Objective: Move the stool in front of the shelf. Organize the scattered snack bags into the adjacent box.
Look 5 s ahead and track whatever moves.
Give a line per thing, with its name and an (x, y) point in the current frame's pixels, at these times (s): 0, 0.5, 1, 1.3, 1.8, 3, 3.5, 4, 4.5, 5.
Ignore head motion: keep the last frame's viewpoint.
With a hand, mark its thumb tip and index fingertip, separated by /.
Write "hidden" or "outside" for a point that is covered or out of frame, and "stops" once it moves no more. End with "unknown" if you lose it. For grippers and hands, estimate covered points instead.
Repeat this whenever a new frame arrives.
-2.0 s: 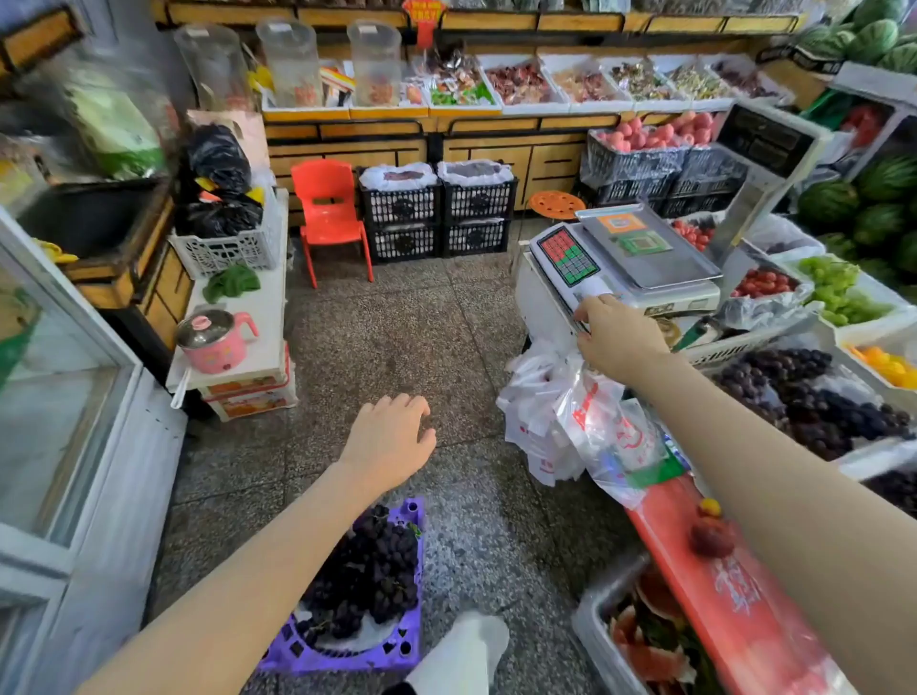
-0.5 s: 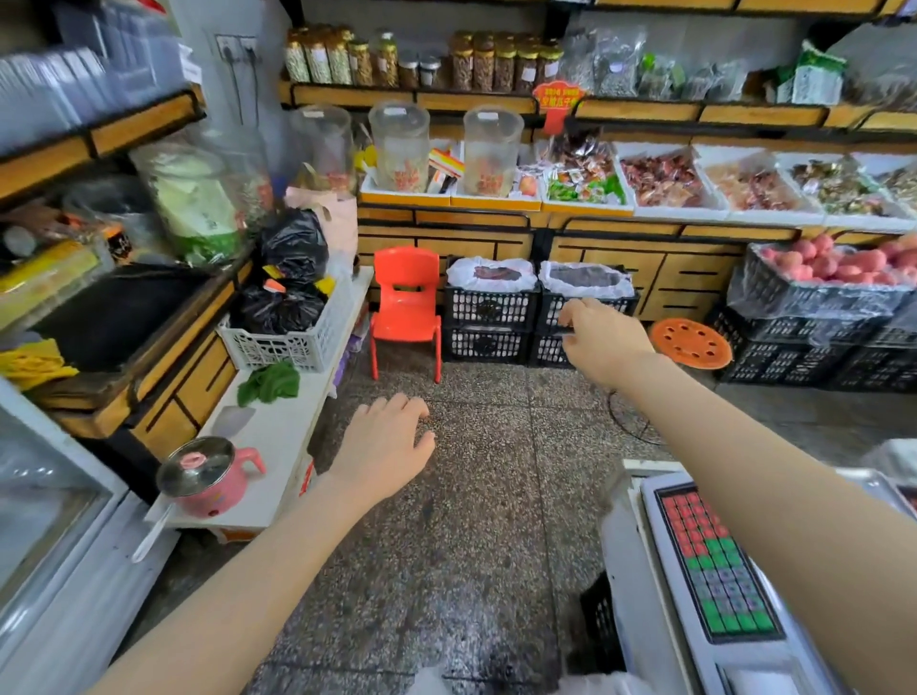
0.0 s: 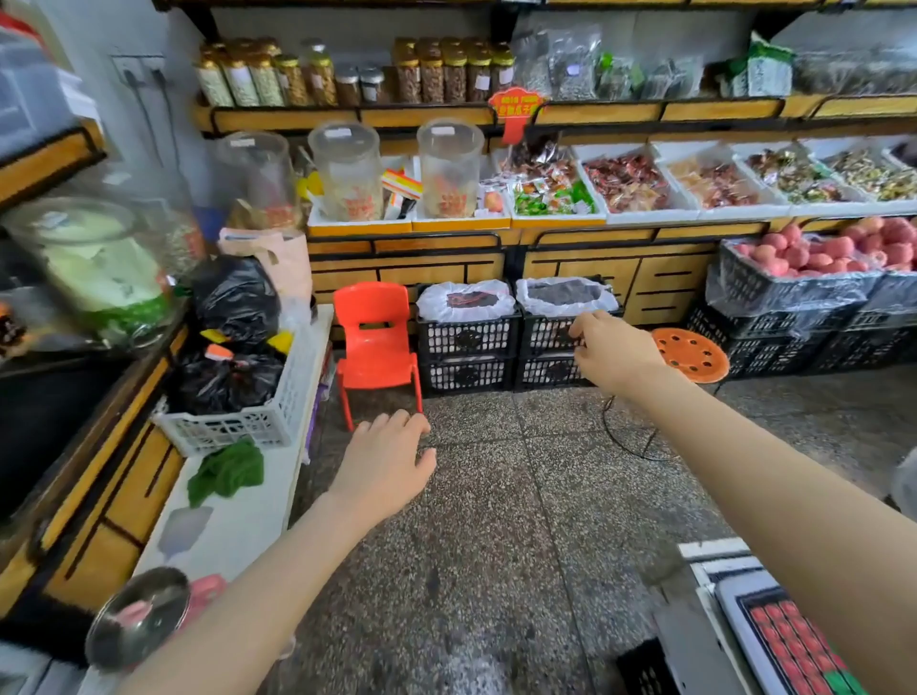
left hand: (437, 437)/(433, 416) (490, 355)/(488, 345) (576, 289)/(572, 284) (605, 263)/(603, 261) (658, 241)/(655, 242) (759, 226)/(749, 228) (759, 214)/(748, 217) (762, 203)/(749, 205) (696, 198)/(685, 200) (648, 203)/(638, 199)
right hand: (582, 341)/(574, 325) (622, 300)/(619, 290) (681, 263)/(682, 255) (697, 251)/(698, 243) (732, 244)/(734, 240) (797, 212)/(792, 210) (784, 197)/(776, 196) (768, 184)/(758, 184) (713, 177)/(704, 177) (673, 191)/(662, 186)

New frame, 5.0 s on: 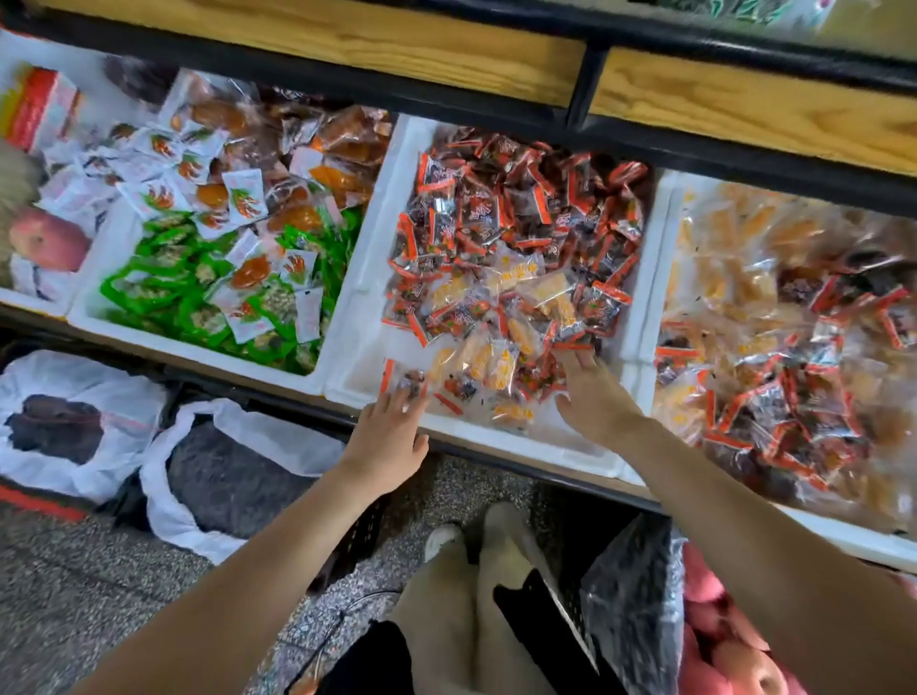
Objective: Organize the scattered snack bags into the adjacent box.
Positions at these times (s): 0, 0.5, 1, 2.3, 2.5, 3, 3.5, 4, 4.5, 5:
clear yellow snack packet: (444, 364) (444, 364) (468, 362) (664, 345) (737, 372) (860, 409) hidden hidden hidden hidden
clear yellow snack packet: (500, 365) (500, 365) (496, 368) (738, 398) (814, 436) outside (853, 430) (853, 430) hidden hidden
clear yellow snack packet: (447, 292) (447, 292) (447, 292) (447, 292) (447, 292) (447, 292) (447, 292) (447, 292) (447, 292) (467, 255)
clear yellow snack packet: (547, 289) (547, 289) (547, 289) (547, 289) (547, 289) (547, 289) (547, 289) (547, 289) (547, 289) (531, 302)
left hand: (428, 426)/(428, 383) (474, 366)/(459, 333) (470, 358)/(463, 344) (686, 364)/(673, 360) (756, 391)/(747, 382) (881, 427)/(865, 399) (774, 416)/(783, 398) (470, 354)/(480, 323) (453, 310)/(446, 275) (463, 261)/(449, 253)
right hand: (561, 392)/(556, 343) (492, 363)/(515, 305) (497, 362)/(521, 352) (741, 394)/(768, 410) (820, 424)/(840, 430) outside (843, 461)/(838, 440) (590, 375)/(586, 335) (537, 318)/(545, 264) (538, 311)/(557, 308)

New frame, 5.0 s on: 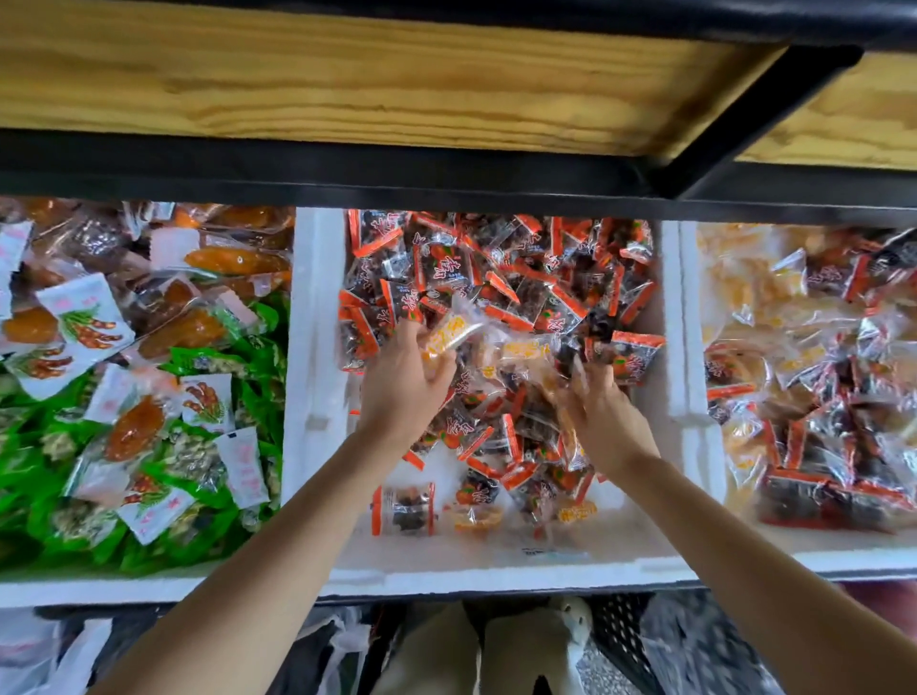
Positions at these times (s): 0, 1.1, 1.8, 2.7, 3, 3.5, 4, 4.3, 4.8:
clear yellow snack packet: (450, 332) (520, 397) (628, 391) (870, 417) hidden hidden hidden hidden hidden
clear yellow snack packet: (545, 370) (570, 417) (716, 455) outside outside outside outside outside hidden
dark snack packet with red edges: hidden hidden hidden (748, 406) (758, 394) (780, 376) (644, 385) (611, 381) (455, 406)
dark snack packet with red edges: hidden hidden hidden hidden hidden (731, 411) (729, 411) (768, 381) (547, 348)
left hand: (449, 344)/(424, 334) (518, 406)/(504, 382) (637, 398)/(621, 375) (880, 410)/(846, 369) (738, 396)/(741, 345) (731, 357)/(738, 342) (614, 363)/(620, 353) (577, 360)/(582, 349) (438, 372)/(450, 368)
right hand: (560, 386)/(576, 368) (560, 451)/(587, 414) (704, 462)/(714, 439) outside (865, 417)/(845, 375) (725, 410)/(755, 373) (716, 412)/(727, 387) (754, 372)/(758, 369) (537, 357)/(542, 353)

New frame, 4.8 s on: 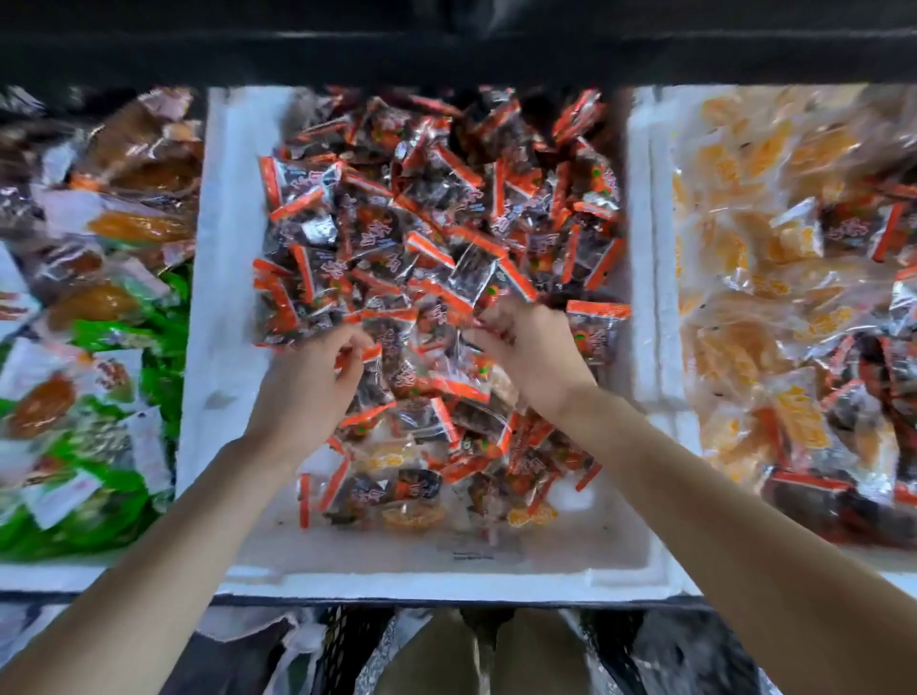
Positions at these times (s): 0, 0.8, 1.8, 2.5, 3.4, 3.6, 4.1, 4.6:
clear yellow snack packet: (387, 459) (378, 446) (408, 528) (423, 513) (405, 463) (459, 420) (732, 338) (841, 324)
clear yellow snack packet: (494, 380) (513, 382) (489, 519) (507, 503) (507, 479) (598, 432) (860, 330) (899, 300)
left hand: (356, 347)/(372, 342) (403, 456)/(403, 431) (435, 552)/(441, 521) (440, 535)/(458, 492) (418, 483)/(421, 435) (478, 440)/(465, 383) (760, 352)/(730, 308) (843, 424)/(862, 375)
right hand: (470, 329)/(479, 325) (510, 395)/(515, 361) (503, 517)/(505, 504) (512, 504)/(528, 493) (537, 490)/(543, 490) (636, 459)/(648, 466) (888, 350)/(899, 366) (905, 439)/(912, 379)

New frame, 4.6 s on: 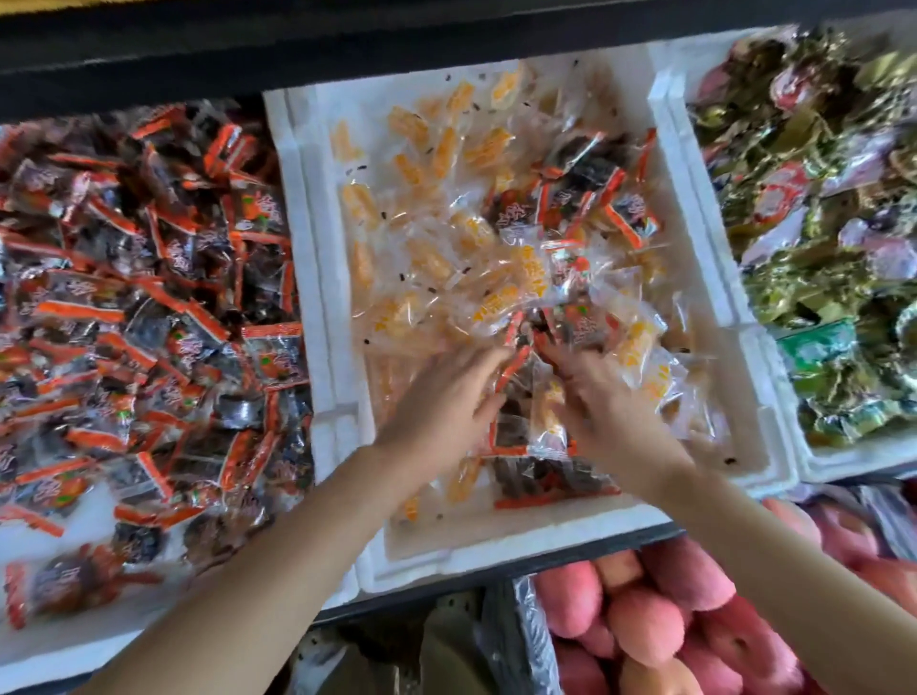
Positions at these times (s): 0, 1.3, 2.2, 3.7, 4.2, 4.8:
dark snack packet with red edges: (509, 430) (495, 427) (529, 451) (111, 481) hidden hidden
dark snack packet with red edges: (545, 480) (545, 480) (604, 420) (200, 463) hidden hidden
left hand: (499, 395)/(510, 346) (524, 426)/(494, 394) (536, 468)/(531, 434) (106, 493)/(117, 444) (437, 448)/(459, 416) (537, 386)/(526, 367)
right hand: (548, 397)/(546, 341) (578, 475)/(561, 428) (593, 435)/(610, 422) (185, 485)/(185, 462) (563, 426)/(573, 373) (558, 382)/(597, 336)

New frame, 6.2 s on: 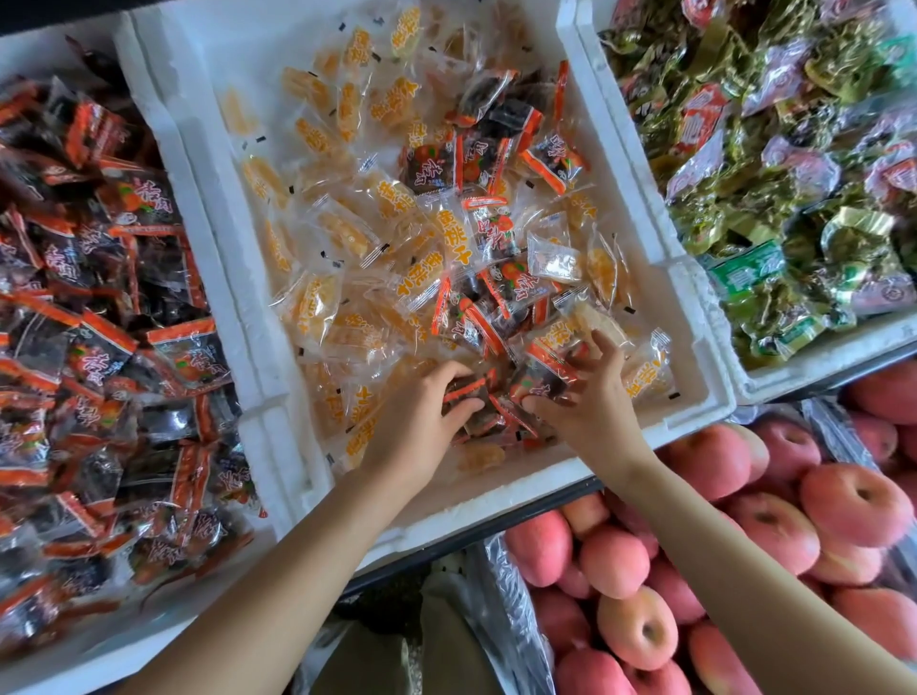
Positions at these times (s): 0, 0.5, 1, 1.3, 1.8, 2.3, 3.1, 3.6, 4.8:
dark snack packet with red edges: (476, 404) (408, 387) (79, 466) outside (12, 570) hidden hidden hidden hidden
dark snack packet with red edges: (537, 384) (484, 381) (232, 399) (97, 452) (93, 488) hidden hidden hidden hidden
dark snack packet with red edges: hidden hidden hidden hidden hidden (534, 405) (534, 405) (546, 353) (462, 346)
left hand: (480, 397)/(471, 365) (412, 378)/(406, 346) (78, 443)/(73, 412) outside (2, 547)/outside (128, 507)/(142, 465) (514, 416)/(514, 364) (541, 390)/(526, 369) (481, 354)/(472, 340)
right hand: (525, 403)/(581, 336) (461, 393)/(483, 360) (204, 419)/(226, 389) (63, 473)/(99, 421) (120, 462)/(77, 427) (225, 485)/(229, 449) (540, 417)/(548, 375) (545, 373)/(559, 352) (485, 367)/(481, 361)

